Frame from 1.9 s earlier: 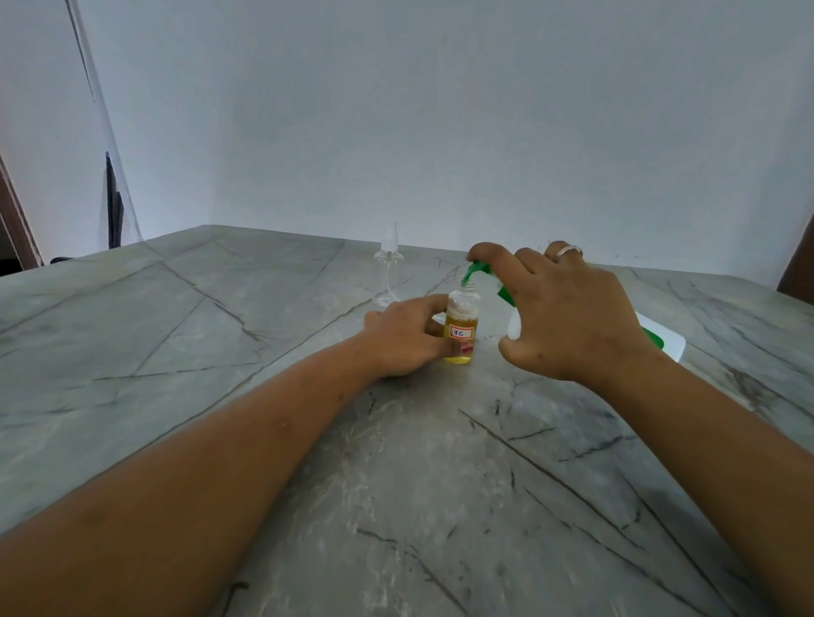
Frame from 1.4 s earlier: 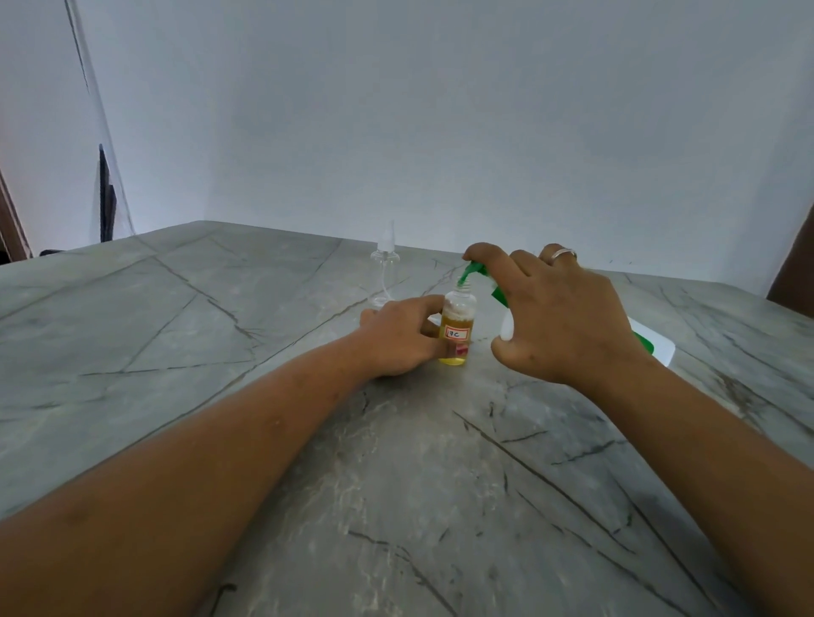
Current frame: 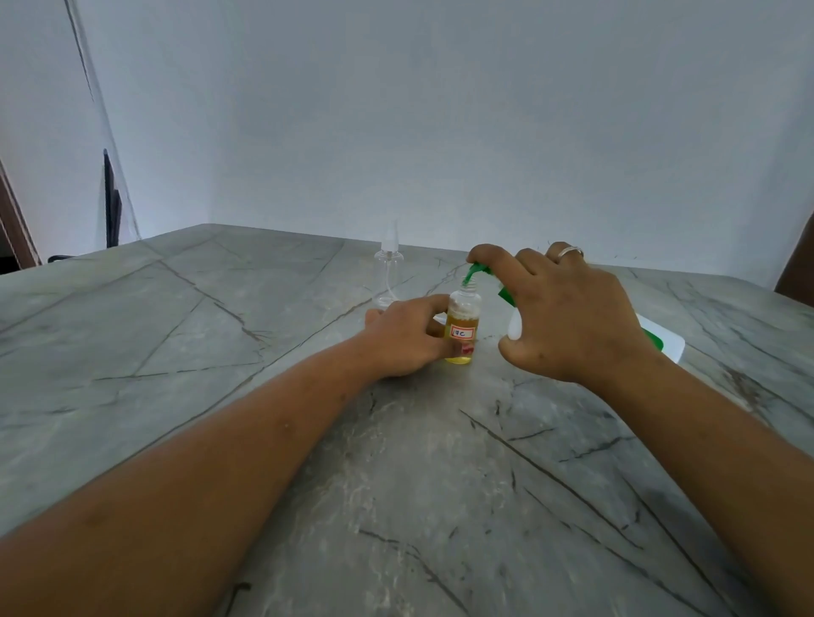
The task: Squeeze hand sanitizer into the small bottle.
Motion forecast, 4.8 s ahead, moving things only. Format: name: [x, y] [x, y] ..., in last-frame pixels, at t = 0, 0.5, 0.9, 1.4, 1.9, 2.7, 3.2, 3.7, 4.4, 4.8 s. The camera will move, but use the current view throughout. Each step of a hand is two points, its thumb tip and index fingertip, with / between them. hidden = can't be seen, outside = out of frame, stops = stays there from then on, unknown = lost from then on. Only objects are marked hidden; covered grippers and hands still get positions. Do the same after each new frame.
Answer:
right hand: [494, 334]/[478, 247] [495, 333]/[476, 248] [495, 334]/[477, 250] [491, 330]/[476, 238] [494, 334]/[477, 244] [497, 335]/[479, 254] [489, 328]/[472, 228] [496, 334]/[477, 247] [492, 330]/[476, 235] [496, 332]/[483, 253]

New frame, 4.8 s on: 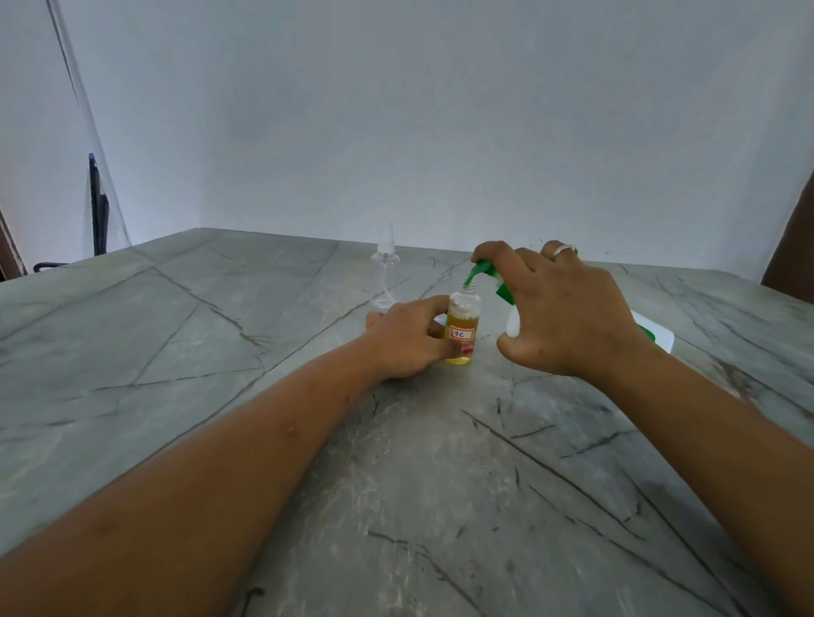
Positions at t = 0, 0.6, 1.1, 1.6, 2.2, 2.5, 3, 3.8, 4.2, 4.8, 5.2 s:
right hand: [494, 331]/[480, 253] [491, 326]/[477, 225] [492, 330]/[471, 241] [495, 332]/[481, 254] [487, 330]/[470, 226] [492, 330]/[479, 252] [491, 330]/[471, 237] [494, 330]/[471, 235] [488, 328]/[469, 237] [488, 328]/[474, 244] [491, 327]/[472, 243]

